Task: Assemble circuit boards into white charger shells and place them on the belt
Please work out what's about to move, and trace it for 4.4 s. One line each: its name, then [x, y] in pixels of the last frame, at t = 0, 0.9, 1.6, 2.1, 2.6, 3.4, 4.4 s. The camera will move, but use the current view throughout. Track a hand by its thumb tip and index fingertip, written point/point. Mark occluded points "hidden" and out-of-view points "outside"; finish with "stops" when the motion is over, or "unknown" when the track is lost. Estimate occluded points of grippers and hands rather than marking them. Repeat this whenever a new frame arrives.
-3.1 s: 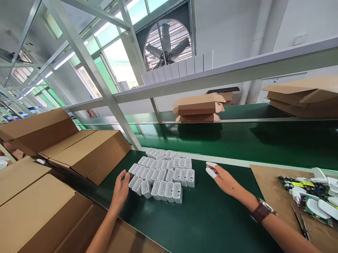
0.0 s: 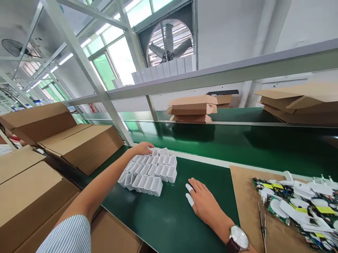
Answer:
white charger shell: [164, 152] [164, 151] [160, 150] [156, 155] stops
left hand: [151, 152]/[154, 148] [163, 151]/[166, 146] [161, 150]/[160, 147] [159, 150]/[155, 151] [145, 141]/[142, 144] [126, 188]/[126, 184] [108, 163]/[117, 164]

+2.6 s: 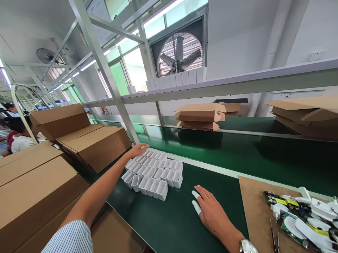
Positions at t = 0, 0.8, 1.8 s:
left hand: [152, 145]/[150, 147] [132, 189]/[132, 186] [117, 163]/[125, 165]

